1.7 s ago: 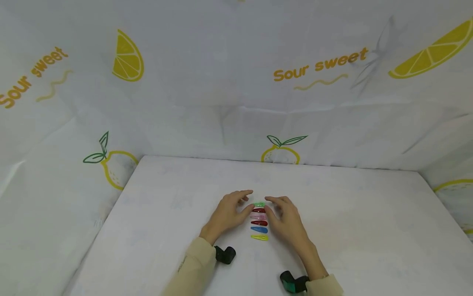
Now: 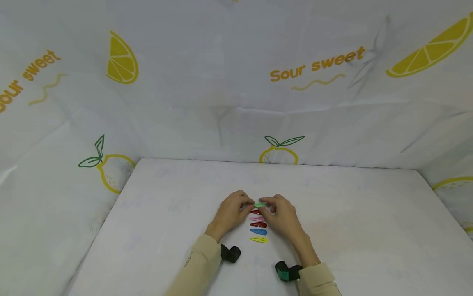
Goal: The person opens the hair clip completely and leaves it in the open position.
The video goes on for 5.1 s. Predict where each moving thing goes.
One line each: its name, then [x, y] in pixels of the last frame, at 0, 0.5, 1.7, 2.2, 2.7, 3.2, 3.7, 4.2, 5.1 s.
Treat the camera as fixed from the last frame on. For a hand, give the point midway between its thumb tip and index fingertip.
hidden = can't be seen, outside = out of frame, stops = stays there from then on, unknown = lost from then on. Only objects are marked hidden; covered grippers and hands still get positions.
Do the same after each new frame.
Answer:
green hair clip: [259, 205] [259, 205] [260, 209] [261, 211] [262, 212] [262, 212] [262, 212] [264, 213] [267, 215]
left hand: [260, 206] [260, 207] [265, 212] [266, 215] stops
right hand: [265, 207] [265, 208] [266, 212] [267, 214] [266, 214] [265, 215] [265, 216] [267, 216] [274, 219]

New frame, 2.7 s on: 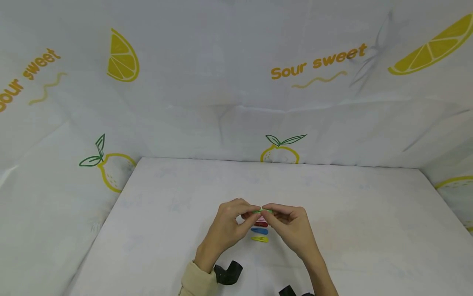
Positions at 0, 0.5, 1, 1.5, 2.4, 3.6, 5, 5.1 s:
green hair clip: [263, 211] [263, 211] [263, 211] [265, 212] [267, 214] [286, 210] stops
left hand: [267, 215] [267, 215] [266, 214] [268, 215] [268, 217] [286, 214] [283, 212] [280, 211]
right hand: [267, 214] [266, 214] [265, 215] [268, 215] [275, 218] [295, 215] stops

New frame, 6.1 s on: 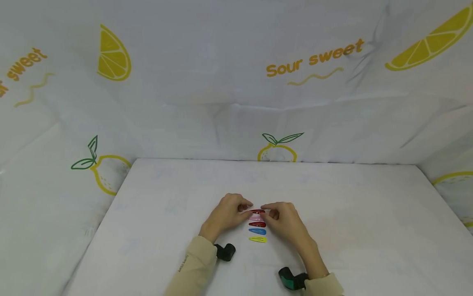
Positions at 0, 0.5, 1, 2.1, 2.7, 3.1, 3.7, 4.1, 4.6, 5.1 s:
red hair clip: [257, 211] [257, 210] [257, 210] [256, 211] [258, 219] stops
left hand: [258, 210] [260, 212] [261, 213] [262, 215] [265, 222] stops
right hand: [267, 213] [266, 213] [266, 214] [263, 215] [263, 223] stops

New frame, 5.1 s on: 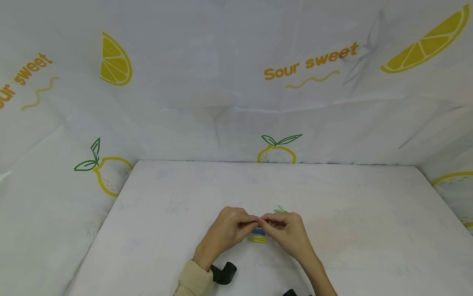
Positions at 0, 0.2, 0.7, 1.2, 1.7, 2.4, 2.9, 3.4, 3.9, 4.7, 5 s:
red hair clip: [259, 221] [259, 221] [260, 221] [265, 221] [271, 222] [279, 223] [285, 222] stops
left hand: [265, 224] [265, 224] [265, 224] [267, 225] [270, 226] [279, 228] [282, 226] [284, 225] [284, 224] [281, 223] [275, 218]
right hand: [264, 225] [263, 225] [265, 224] [270, 225] [276, 228] [287, 229] [292, 227] [293, 225] [294, 224] [294, 225] [288, 221]

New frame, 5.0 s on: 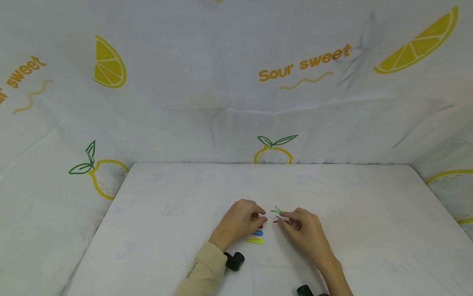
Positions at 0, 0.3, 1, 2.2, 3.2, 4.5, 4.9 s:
left hand: [271, 218] [262, 216] [254, 220] [256, 219] [259, 220] [261, 228] [262, 228]
right hand: [285, 222] [275, 221] [261, 219] [261, 221] [260, 219] [259, 228] [261, 228]

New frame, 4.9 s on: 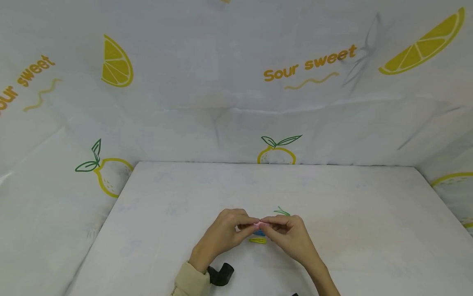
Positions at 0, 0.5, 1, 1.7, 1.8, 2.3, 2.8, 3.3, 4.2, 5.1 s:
pink hair clip: [259, 224] [259, 223] [259, 223] [259, 222] [259, 222] [259, 222] [257, 221] [257, 221] [257, 214] [258, 211]
left hand: [266, 227] [266, 226] [266, 226] [265, 225] [265, 225] [265, 224] [263, 225] [262, 224] [259, 217] [260, 212]
right hand: [264, 227] [264, 227] [265, 227] [263, 226] [263, 226] [264, 226] [263, 224] [263, 224] [267, 219] [268, 214]

